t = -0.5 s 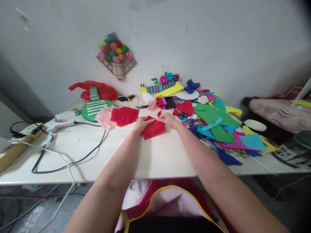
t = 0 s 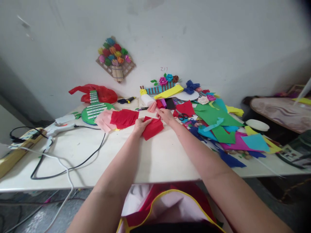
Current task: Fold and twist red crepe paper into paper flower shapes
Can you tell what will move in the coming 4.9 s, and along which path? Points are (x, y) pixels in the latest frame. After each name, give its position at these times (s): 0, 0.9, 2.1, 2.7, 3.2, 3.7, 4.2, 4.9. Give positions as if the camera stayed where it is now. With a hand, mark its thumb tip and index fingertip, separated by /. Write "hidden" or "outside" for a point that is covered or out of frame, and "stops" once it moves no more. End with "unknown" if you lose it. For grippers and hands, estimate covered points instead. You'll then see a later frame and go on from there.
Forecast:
red crepe paper square: (153, 128) (154, 129) (152, 129) (152, 129) (154, 131) (153, 126) (155, 116) (157, 123)
left hand: (153, 119)/(151, 121) (149, 118)/(146, 122) (175, 109)/(178, 109) (148, 115)/(147, 114) (150, 123)/(144, 123) (148, 116)/(143, 118) (144, 110)/(141, 115) (151, 116)/(149, 117)
right hand: (156, 109)/(157, 116) (155, 119)/(157, 122) (173, 81)/(171, 88) (174, 123)/(176, 122) (158, 121)/(158, 121) (157, 118)/(157, 117) (162, 112)/(159, 115) (157, 121)/(159, 122)

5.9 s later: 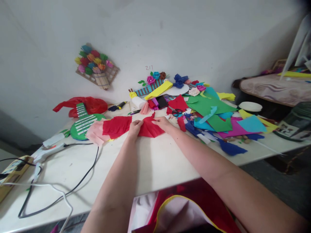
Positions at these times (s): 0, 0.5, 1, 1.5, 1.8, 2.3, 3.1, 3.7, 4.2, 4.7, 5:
red crepe paper square: (151, 128) (150, 129) (149, 129) (149, 129) (149, 130) (151, 130) (152, 130) (153, 132) (153, 133) (151, 127) (148, 121)
left hand: (145, 120)/(143, 124) (143, 121)/(142, 123) (143, 120)/(141, 123) (142, 119)/(141, 122) (144, 120)/(142, 124) (146, 119)/(143, 123) (147, 120)/(144, 123) (149, 122)/(146, 125) (149, 121)/(147, 124) (146, 118)/(144, 122) (139, 115)/(139, 122)

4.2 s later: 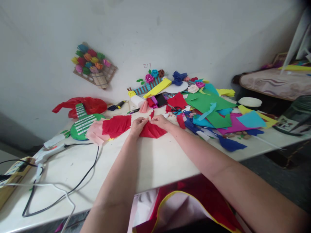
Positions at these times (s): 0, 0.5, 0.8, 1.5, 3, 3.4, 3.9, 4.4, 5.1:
red crepe paper square: (152, 131) (150, 125) (147, 119) (147, 122) (150, 124) (149, 126) stops
left hand: (148, 119)/(146, 123) (145, 116)/(143, 121) (138, 113)/(138, 120) unknown
right hand: (150, 122)/(154, 124) (150, 119)/(151, 120) (153, 112)/(150, 117) (149, 122)/(152, 125) (153, 120)/(151, 117) (153, 120)/(150, 117) (155, 120)/(151, 119) (152, 121)/(150, 120) (152, 115)/(152, 119)

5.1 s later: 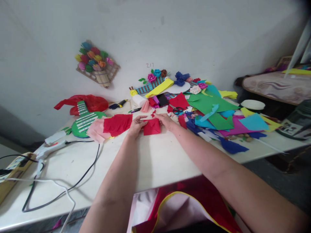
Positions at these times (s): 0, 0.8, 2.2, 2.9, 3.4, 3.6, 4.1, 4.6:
right hand: (154, 115)/(153, 119) (152, 119)/(157, 122) (152, 120)/(156, 123) (151, 121)/(155, 123) (152, 117)/(156, 121) (152, 117)/(155, 122) (151, 118)/(153, 122) (151, 120)/(155, 121)

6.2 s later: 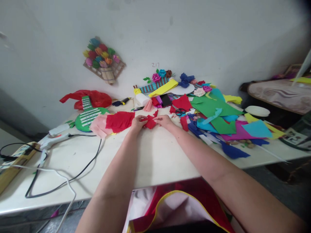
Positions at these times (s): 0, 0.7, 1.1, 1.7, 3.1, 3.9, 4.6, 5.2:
left hand: (150, 121)/(147, 118) (148, 123)/(146, 120) (143, 125)/(148, 123) (145, 126)/(148, 123) (148, 123)/(147, 124) (147, 124)/(147, 118) (143, 122)/(143, 117) (147, 123)/(143, 117)
right hand: (155, 121)/(153, 120) (154, 123)/(152, 123) (154, 124)/(153, 124) (154, 124)/(153, 125) (154, 123)/(153, 123) (154, 123)/(153, 124) (155, 125)/(148, 125) (155, 124)/(149, 125)

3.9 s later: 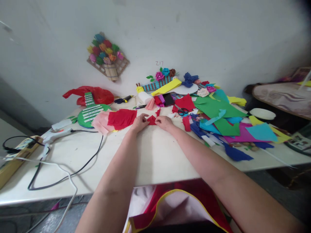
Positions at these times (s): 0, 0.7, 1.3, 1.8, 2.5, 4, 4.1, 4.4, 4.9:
right hand: (156, 122)/(155, 123) (157, 124)/(150, 123) (156, 123)/(151, 123) (156, 123)/(151, 121) (155, 123)/(155, 115) (156, 124)/(156, 124) stops

